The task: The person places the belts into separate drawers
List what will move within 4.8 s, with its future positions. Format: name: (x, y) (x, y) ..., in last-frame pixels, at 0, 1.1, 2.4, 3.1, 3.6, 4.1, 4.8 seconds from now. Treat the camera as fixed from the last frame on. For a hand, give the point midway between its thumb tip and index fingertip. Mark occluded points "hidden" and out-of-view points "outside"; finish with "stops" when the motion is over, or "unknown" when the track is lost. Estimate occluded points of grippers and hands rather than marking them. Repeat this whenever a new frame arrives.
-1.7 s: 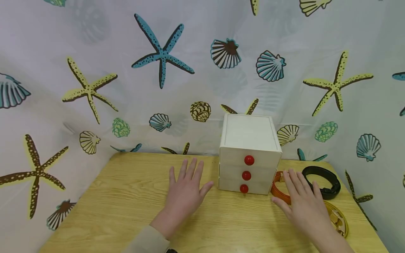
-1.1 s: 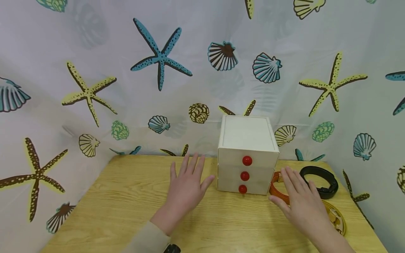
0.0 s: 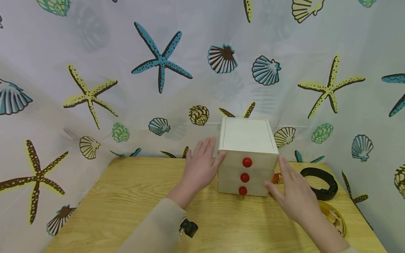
left hand: (208, 142) (213, 143) (204, 141) (208, 129) stops
right hand: (255, 163) (253, 154) (249, 154) (249, 163) (235, 164) (226, 162) (223, 160)

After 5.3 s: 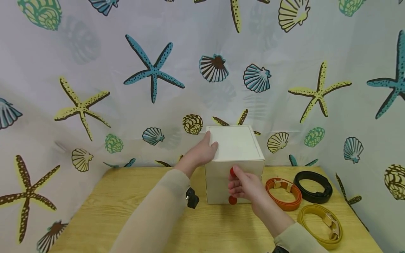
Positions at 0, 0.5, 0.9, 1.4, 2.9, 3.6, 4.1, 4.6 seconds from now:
white drawer with red knob: (235, 169) (235, 171) (236, 175) (237, 177) (238, 185) stops
right hand: (217, 169) (218, 173) (219, 178) (220, 183) (222, 199) (222, 202) stops

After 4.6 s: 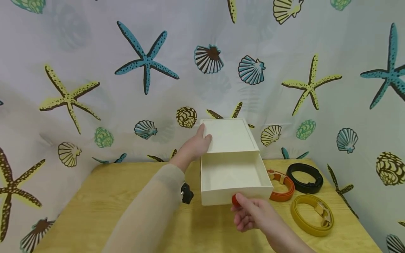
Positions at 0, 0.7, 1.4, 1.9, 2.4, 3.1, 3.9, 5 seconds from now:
right hand: (219, 195) (225, 194) (239, 195) (249, 193) (254, 186) (255, 180) (252, 181) (251, 185)

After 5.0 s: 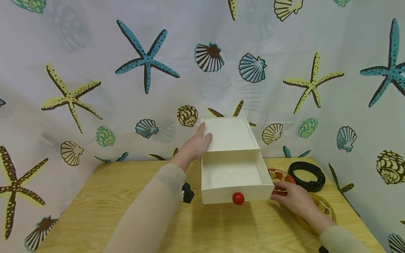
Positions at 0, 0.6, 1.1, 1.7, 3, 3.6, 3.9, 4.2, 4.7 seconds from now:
coiled orange belt: (280, 181) (280, 181) (280, 181) (280, 180) (281, 179) (284, 175) (288, 171) (293, 167) (297, 164)
right hand: (253, 184) (252, 185) (253, 187) (252, 187) (255, 182) (261, 178) (265, 174) (269, 171) (273, 168)

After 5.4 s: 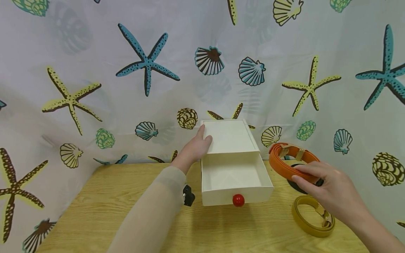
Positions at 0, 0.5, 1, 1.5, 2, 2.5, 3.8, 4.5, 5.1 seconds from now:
coiled orange belt: (294, 164) (290, 163) (281, 165) (271, 166) (263, 167) (256, 168) (244, 169) (239, 170) (235, 170)
right hand: (273, 169) (269, 170) (261, 171) (253, 173) (246, 174) (240, 174) (229, 173) (225, 173) (221, 172)

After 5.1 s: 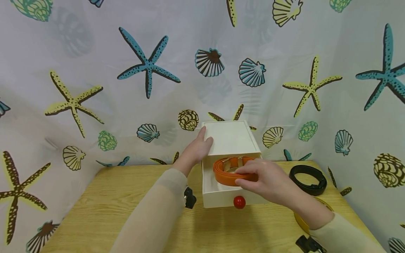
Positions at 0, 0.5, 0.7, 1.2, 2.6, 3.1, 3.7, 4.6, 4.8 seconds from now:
right hand: (221, 173) (218, 173) (218, 173) (217, 174) (218, 177) (218, 171) (222, 164) (228, 168) (230, 171)

